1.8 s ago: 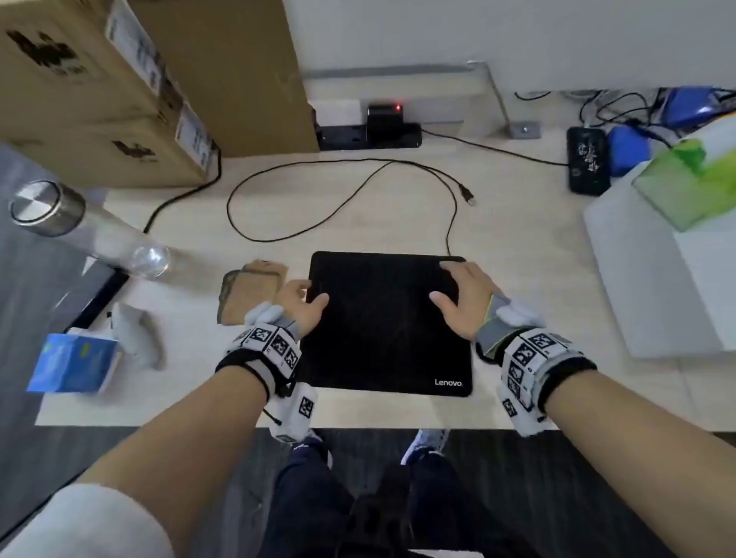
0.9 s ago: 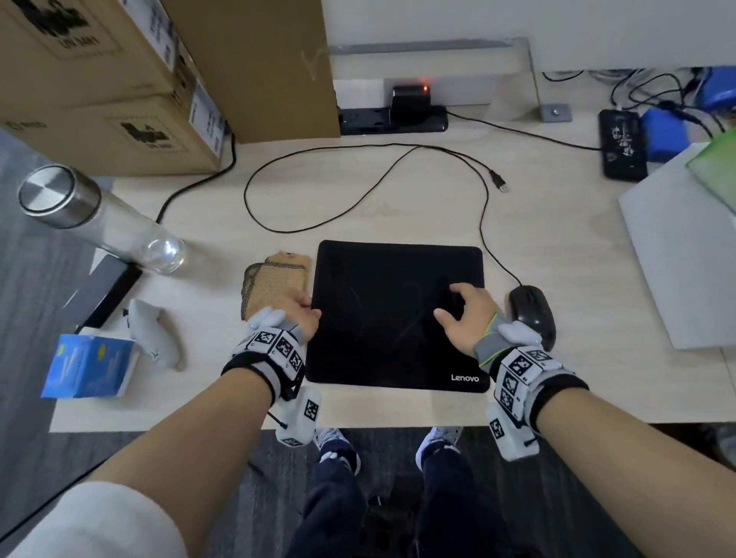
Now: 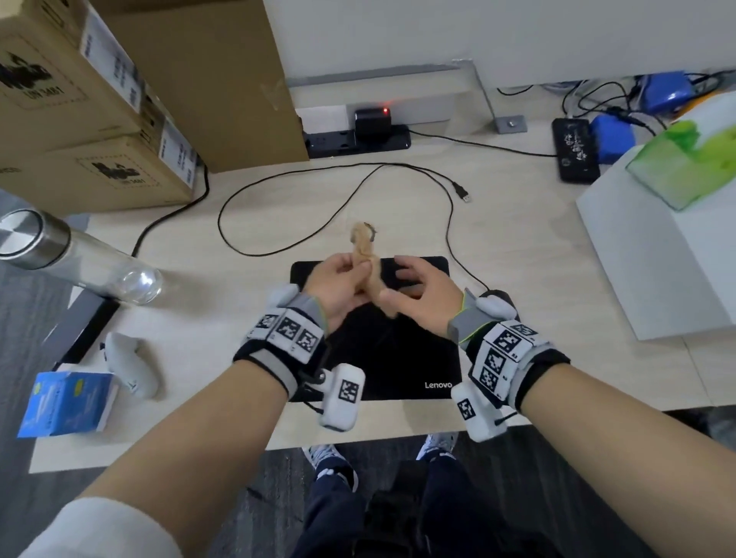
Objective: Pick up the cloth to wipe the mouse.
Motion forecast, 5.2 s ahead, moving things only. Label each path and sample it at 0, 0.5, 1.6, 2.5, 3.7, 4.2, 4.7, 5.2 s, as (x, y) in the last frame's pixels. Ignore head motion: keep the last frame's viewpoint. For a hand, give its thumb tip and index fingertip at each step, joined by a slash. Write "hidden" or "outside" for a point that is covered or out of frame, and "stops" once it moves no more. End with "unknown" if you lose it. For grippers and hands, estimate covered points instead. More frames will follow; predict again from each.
tan cloth: (369, 267) (555, 270) (428, 308) (339, 259) (402, 171) (370, 173) (365, 161) (383, 164)
black wired mouse: (501, 304) (501, 304) (374, 311) hidden (349, 214) (336, 201) stops
left hand: (365, 266)/(369, 268) (472, 317)/(455, 293) (382, 341)/(354, 293) (357, 284)/(343, 258) (362, 250)/(341, 187) (359, 232)/(339, 179) (360, 238)/(338, 180) (342, 223)/(334, 176)
right hand: (378, 294)/(393, 262) (547, 253)/(547, 283) (424, 294)/(422, 306) (353, 289)/(335, 258) (411, 165)/(417, 199) (383, 186)/(370, 165) (374, 173)/(362, 174) (394, 149)/(387, 159)

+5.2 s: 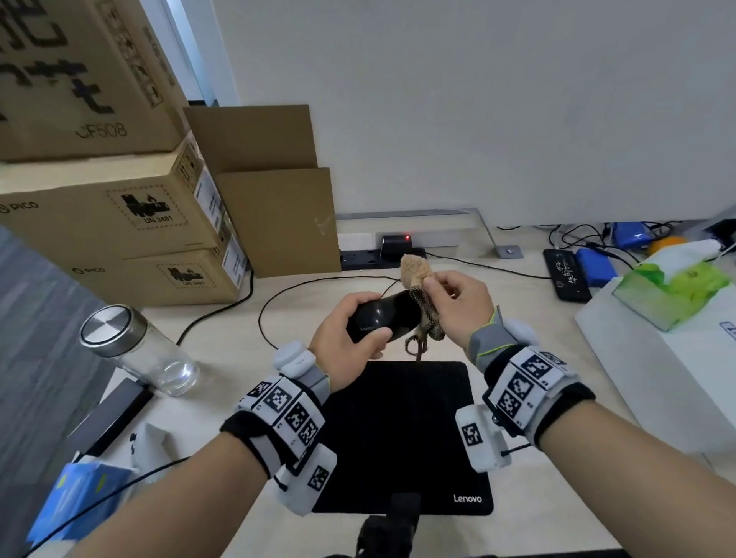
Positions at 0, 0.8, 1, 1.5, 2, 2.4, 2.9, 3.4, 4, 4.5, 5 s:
tan cloth: (420, 290) (366, 306) (415, 307) (383, 300) (362, 300) (374, 309) (420, 284) (404, 289) (433, 273) (404, 281) (390, 295)
black wired mouse: (385, 316) (357, 323) (375, 317) (354, 311) (357, 325) (358, 319) (370, 300) (381, 315) (379, 310) (381, 313) (368, 321)
left hand: (386, 333)/(382, 297) (376, 333)/(346, 264) (375, 336)/(341, 263) (376, 327)/(367, 292) (379, 329)/(354, 264) (377, 331)/(348, 263) (361, 302)/(355, 299) (371, 301)/(378, 308) (370, 310)/(381, 307) (386, 311)/(381, 293) (378, 311)/(377, 296)
right hand: (427, 278)/(421, 285) (373, 317)/(373, 315) (422, 300)/(416, 303) (389, 323)/(383, 298) (377, 310)/(368, 300) (387, 303)/(381, 300) (432, 269)/(428, 266) (411, 275)/(407, 276) (448, 256)/(440, 264) (410, 284)/(410, 273) (398, 300)/(403, 295)

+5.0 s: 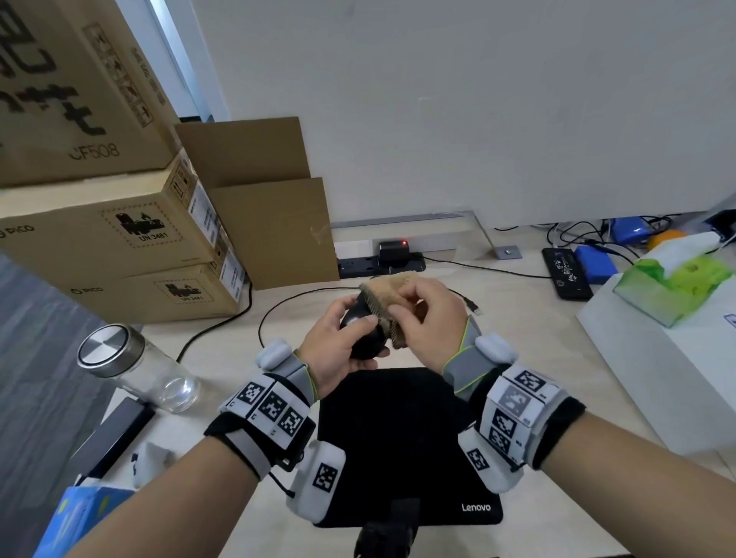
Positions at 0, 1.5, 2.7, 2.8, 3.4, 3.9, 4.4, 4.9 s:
tan cloth: (385, 301) (371, 314) (414, 287) (422, 282) (386, 286) (411, 279) (420, 280) (388, 292)
black wired mouse: (365, 328) (360, 333) (370, 310) (371, 311) (364, 317) (372, 315) (368, 304) (357, 307)
left hand: (374, 318)/(373, 302) (389, 338)/(379, 311) (373, 328)/(364, 277) (371, 322)/(371, 287) (381, 322)/(382, 290) (375, 328)/(375, 289) (367, 316)/(368, 283) (367, 304)/(366, 274)
right hand: (393, 306)/(399, 300) (385, 314)/(382, 300) (422, 278)/(422, 280) (430, 270)/(429, 275) (394, 296)/(390, 280) (415, 270)/(412, 270) (425, 271)/(422, 269) (395, 294)/(395, 278)

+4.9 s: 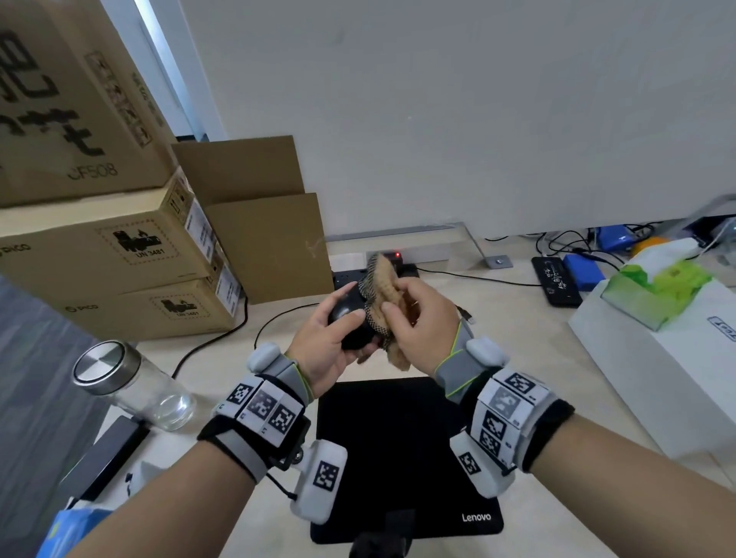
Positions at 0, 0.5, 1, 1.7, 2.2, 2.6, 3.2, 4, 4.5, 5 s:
tan cloth: (383, 301) (352, 298) (395, 300) (428, 289) (392, 285) (403, 279) (371, 310) (398, 277) (389, 297) (389, 297)
black wired mouse: (353, 318) (358, 335) (367, 322) (360, 307) (366, 312) (372, 321) (359, 328) (372, 315) (366, 313) (370, 324)
left hand: (363, 314)/(361, 285) (384, 335)/(384, 307) (377, 344)/(360, 297) (358, 327)/(346, 275) (361, 302)/(372, 302) (357, 304)/(379, 322) (361, 292)/(380, 308) (354, 303)/(377, 319) (354, 292)/(383, 316) (359, 303)/(383, 324)
right hand: (389, 304)/(389, 288) (367, 310)/(359, 294) (401, 301)/(392, 292) (439, 278)/(433, 282) (392, 285)/(396, 276) (404, 275)/(406, 277) (371, 315)/(374, 306) (400, 293)/(397, 278) (397, 290)/(387, 262) (393, 289)/(388, 270)

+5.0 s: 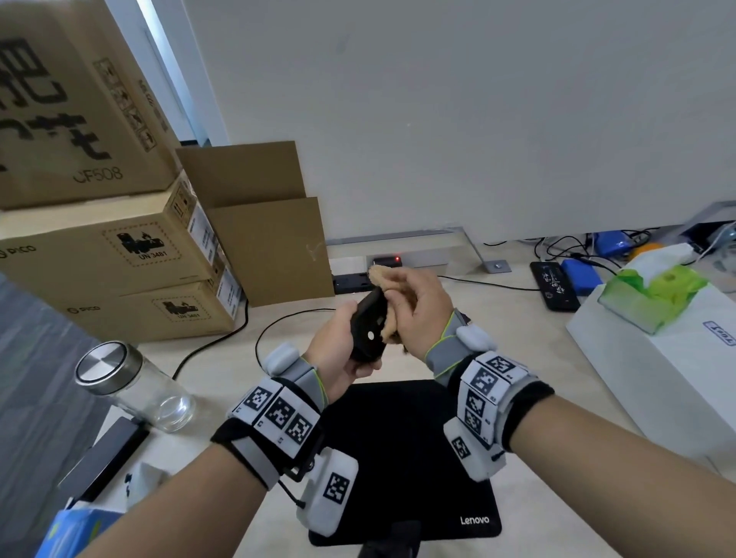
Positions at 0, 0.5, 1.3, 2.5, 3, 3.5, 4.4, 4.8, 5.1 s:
tan cloth: (388, 299) (381, 293) (362, 308) (366, 305) (408, 300) (381, 316) (362, 329) (418, 338) (413, 334)
black wired mouse: (369, 326) (364, 321) (357, 317) (358, 328) (365, 334) (358, 335) (352, 344) (347, 334) (371, 357)
left hand: (358, 305)/(382, 326) (355, 299)/(375, 325) (345, 287)/(378, 307) (345, 295)/(366, 321) (363, 314)/(367, 320) (324, 283)/(380, 314) (372, 341)/(329, 272) (353, 333)/(348, 319) (357, 339)/(363, 345)
right hand: (392, 291)/(387, 273) (383, 293)/(381, 283) (367, 314)/(359, 289) (363, 296)/(358, 286) (407, 266)/(406, 261) (377, 295)/(367, 285) (362, 329)/(350, 312) (427, 317)/(419, 320) (420, 334)/(413, 317)

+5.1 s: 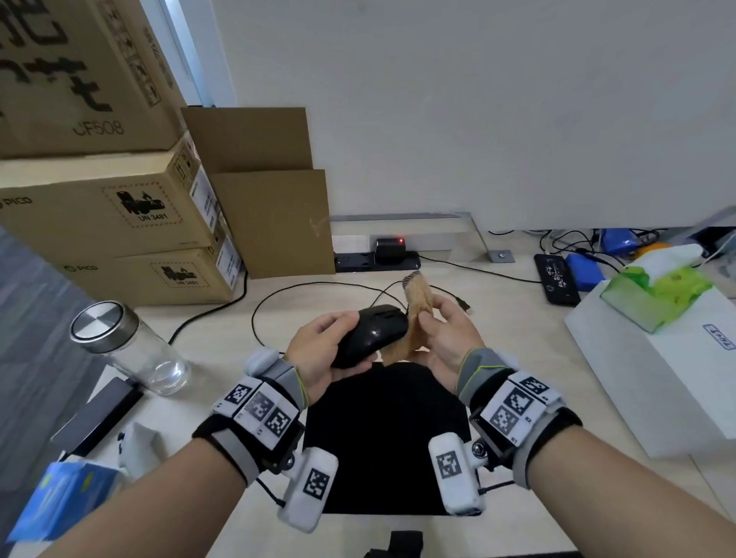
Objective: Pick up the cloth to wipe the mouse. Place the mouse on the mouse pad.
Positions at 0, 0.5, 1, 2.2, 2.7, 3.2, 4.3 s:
tan cloth: (414, 315) (406, 330) (399, 351) (400, 291) (392, 296) (395, 278) (389, 289)
black wired mouse: (370, 334) (376, 368) (372, 386) (346, 434) stops
left hand: (358, 315)/(363, 322) (375, 354)/(375, 349) (366, 379)/(370, 370) (353, 402)/(353, 403) (410, 343)/(407, 331) (326, 416)/(328, 405) (402, 352)/(402, 340)
right hand: (421, 315)/(415, 298) (404, 313)/(385, 333) (393, 316)/(395, 338) (393, 241)/(389, 254) (391, 250)/(394, 266) (400, 231)/(398, 245) (392, 241)/(385, 260)

